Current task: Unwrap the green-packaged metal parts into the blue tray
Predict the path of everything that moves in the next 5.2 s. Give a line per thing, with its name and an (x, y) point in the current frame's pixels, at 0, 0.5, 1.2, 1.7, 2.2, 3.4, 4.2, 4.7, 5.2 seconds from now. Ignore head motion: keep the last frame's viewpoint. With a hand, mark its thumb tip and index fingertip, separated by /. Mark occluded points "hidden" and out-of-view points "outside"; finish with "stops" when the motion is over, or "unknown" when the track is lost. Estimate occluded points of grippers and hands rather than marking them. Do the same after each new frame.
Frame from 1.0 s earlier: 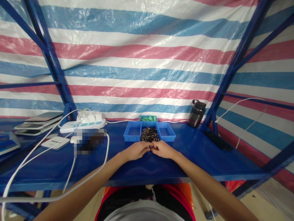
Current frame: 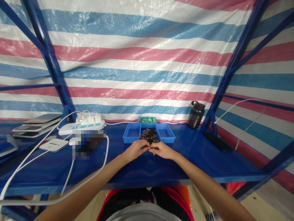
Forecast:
right hand: (150, 150)/(152, 154) (152, 148)/(152, 151) (150, 152)/(152, 153) (152, 149)/(152, 151) (152, 149)/(153, 153) (152, 149)/(151, 150) (152, 148)/(151, 148) stops

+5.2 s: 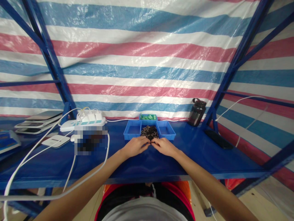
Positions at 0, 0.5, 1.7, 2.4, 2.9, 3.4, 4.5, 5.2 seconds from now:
right hand: (153, 144)/(151, 144) (152, 146)/(151, 146) (152, 146)/(151, 144) (159, 145)/(150, 146) (170, 133)/(162, 129) (152, 147)/(150, 145) stops

